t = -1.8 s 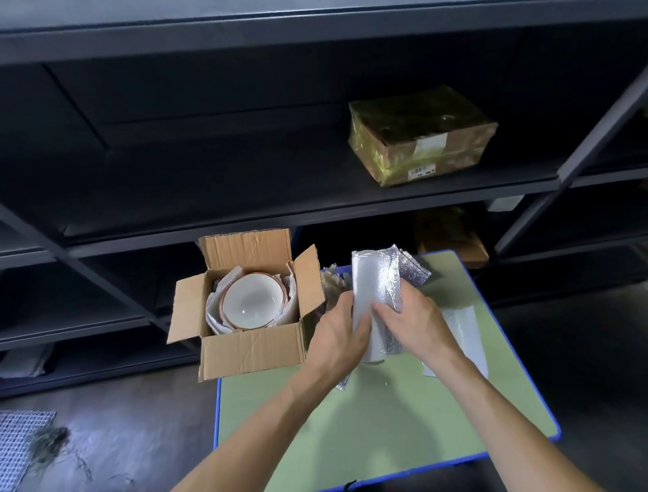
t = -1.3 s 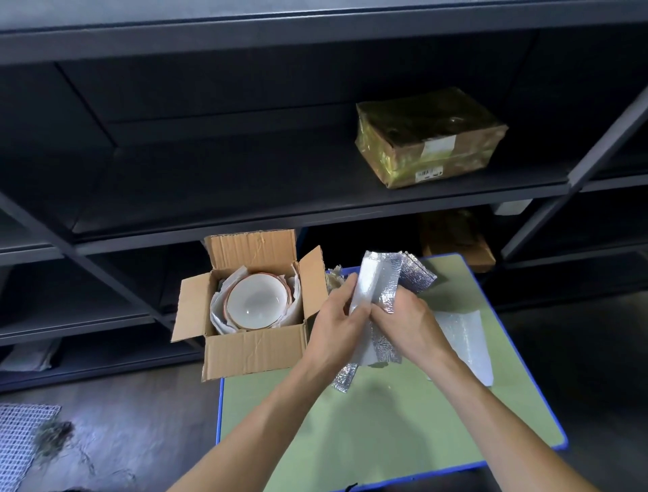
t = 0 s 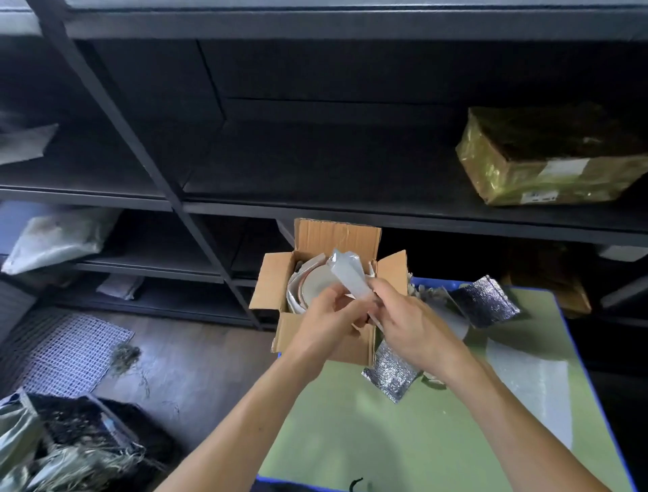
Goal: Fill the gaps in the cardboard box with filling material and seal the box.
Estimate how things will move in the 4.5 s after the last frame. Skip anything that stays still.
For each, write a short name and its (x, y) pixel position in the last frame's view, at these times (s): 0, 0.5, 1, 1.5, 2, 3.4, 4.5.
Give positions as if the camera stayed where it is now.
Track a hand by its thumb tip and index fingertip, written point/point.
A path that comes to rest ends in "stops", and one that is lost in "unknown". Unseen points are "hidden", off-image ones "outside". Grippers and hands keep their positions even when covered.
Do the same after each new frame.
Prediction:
silver foil foam sheet: (353, 279) (310, 270) (294, 281) (297, 260) (311, 263) (293, 293) (284, 302)
left hand: (372, 299)/(371, 298) (304, 253)/(321, 273) (293, 258)/(301, 281) (294, 258)/(295, 259) (306, 269)/(306, 268) (303, 287)/(301, 287) (297, 288)/(296, 287)
right hand: (368, 304)/(360, 287) (316, 298)/(332, 297) (296, 287)/(289, 267) (280, 273)/(297, 246) (305, 269)/(310, 254) (304, 298)/(299, 286) (285, 305)/(288, 297)

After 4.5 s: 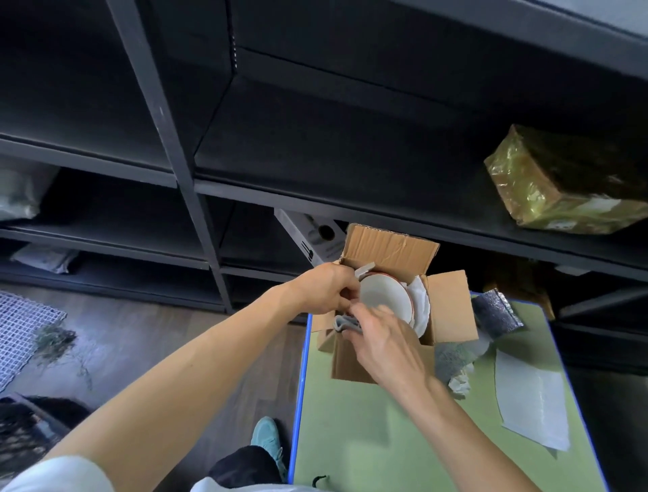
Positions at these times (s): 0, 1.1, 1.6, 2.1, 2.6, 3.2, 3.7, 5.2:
long silver foil foam strip: (453, 357) (453, 357) (453, 357) (453, 357) (453, 357) (453, 357) (453, 357) (549, 433)
left hand: (351, 304)/(349, 301) (354, 310)/(351, 304) (354, 309)/(351, 303) (355, 312)/(350, 305) (352, 314)/(347, 306) (352, 307)/(357, 311) (412, 360)/(397, 369) (541, 374)/(541, 378)
right hand: (347, 326)/(350, 317) (349, 333)/(344, 334) (348, 333)/(347, 333) (348, 339)/(344, 329) (349, 340)/(350, 340) (390, 346)/(380, 339) (430, 371)/(426, 375) (559, 387)/(561, 379)

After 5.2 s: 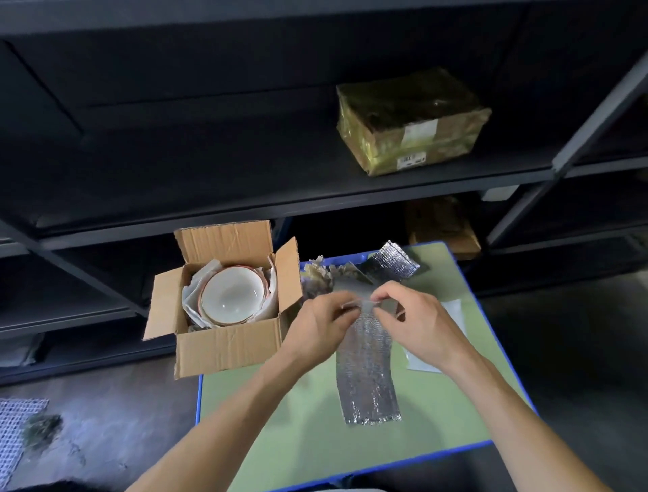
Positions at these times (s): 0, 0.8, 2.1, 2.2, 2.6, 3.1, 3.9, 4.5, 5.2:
long silver foil foam strip: (366, 360) (364, 359) (262, 293) (253, 289) (241, 287) (283, 272) (272, 266) (253, 260) hidden
left hand: (358, 308)/(361, 311) (354, 324)/(345, 311) (255, 290)/(245, 270) (245, 282)/(242, 275) (235, 291)/(228, 283) (267, 274)/(269, 268) (245, 268)/(262, 270) (241, 270)/(251, 267) (244, 267)/(255, 268)
right hand: (376, 313)/(375, 305) (369, 321)/(363, 314) (265, 293)/(261, 275) (260, 291)/(255, 277) (240, 291)/(246, 280) (290, 274)/(284, 262) (280, 270)/(276, 257) (259, 260)/(256, 248) (275, 263)/(272, 266)

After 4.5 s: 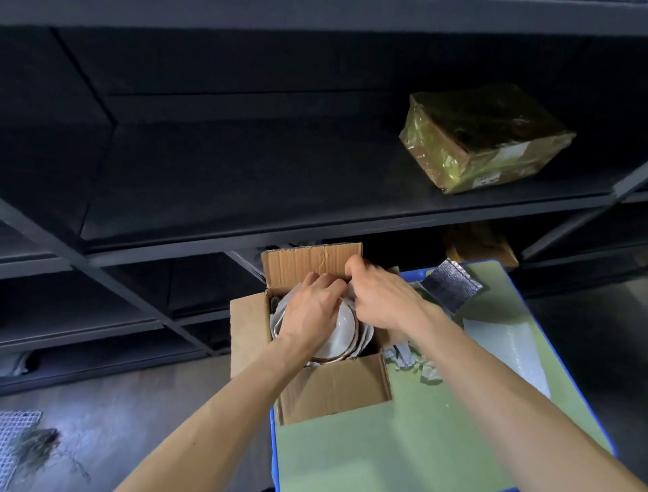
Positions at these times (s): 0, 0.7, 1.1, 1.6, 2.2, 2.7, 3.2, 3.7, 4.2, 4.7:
silver foil foam sheet: (451, 285) (451, 285) (451, 285) (451, 285) (451, 285) (451, 285) (455, 287) (473, 301) (476, 308) (478, 313)
left hand: (332, 298)/(342, 295) (334, 295)/(345, 295) (333, 298)/(346, 297) (345, 304)/(353, 297) (459, 319)/(452, 328) (456, 322)/(449, 310) (456, 313)/(444, 292) (477, 302)/(474, 275) (501, 316)/(484, 267) (498, 316)/(473, 314)
right hand: (357, 290)/(353, 275) (369, 292)/(361, 293) (375, 300)/(360, 291) (373, 333)/(364, 324) (479, 328)/(480, 332) (472, 328)/(471, 313) (490, 313)/(496, 310) (515, 305)/(519, 303) (503, 307)/(496, 280) (502, 315)/(495, 297)

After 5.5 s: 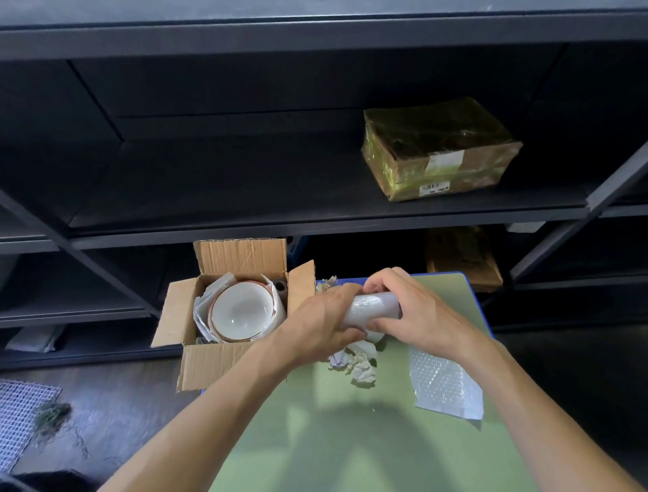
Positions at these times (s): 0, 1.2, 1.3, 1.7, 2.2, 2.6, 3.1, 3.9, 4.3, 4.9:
silver foil foam sheet: (371, 308) (346, 307) (342, 305) (307, 298) (283, 275) (289, 298) (269, 324) hidden hidden hidden
left hand: (365, 327)/(362, 298) (337, 312)/(325, 314) (333, 313)/(325, 317) (289, 306)/(282, 310) (272, 287)/(269, 280) (278, 327)/(273, 307) (255, 325)/(267, 305) (263, 319)/(262, 317) (264, 317)/(263, 317) (277, 307)/(274, 308)
right hand: (369, 322)/(368, 294) (343, 320)/(343, 299) (340, 311)/(335, 297) (297, 306)/(295, 288) (280, 274)/(272, 267) (297, 298)/(282, 285) (284, 325)/(269, 316) (284, 329)/(276, 335) (297, 340)/(272, 338) (338, 319)/(321, 320)

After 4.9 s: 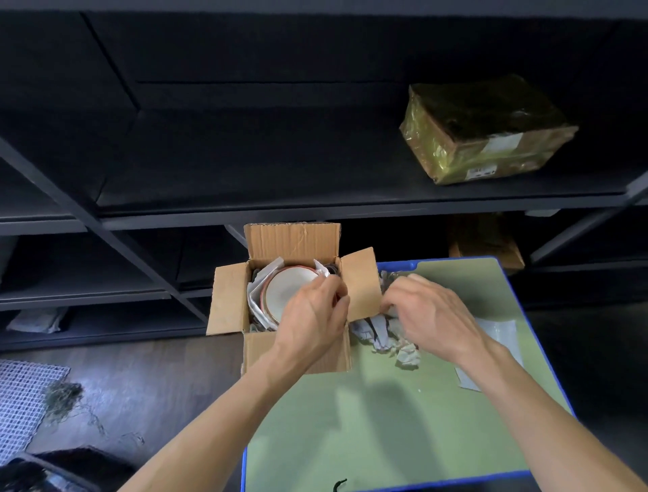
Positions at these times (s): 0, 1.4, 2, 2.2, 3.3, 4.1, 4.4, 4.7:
curled white foil-backed foam sheet: hidden (442, 309) (443, 311) (440, 310) (440, 340) (430, 329) stops
left hand: (345, 296)/(341, 296) (448, 321)/(417, 277) (436, 317)/(424, 321) (436, 321)/(419, 329) (432, 317)/(428, 309) (413, 315)/(420, 308) (426, 333)/(424, 317) (416, 318)/(416, 308)
right hand: (406, 307)/(387, 308) (467, 320)/(465, 305) (456, 326)/(445, 299) (453, 330)/(451, 290) (443, 321)/(442, 309) (437, 318)/(436, 307) (442, 319)/(440, 310) (435, 317)/(437, 302)

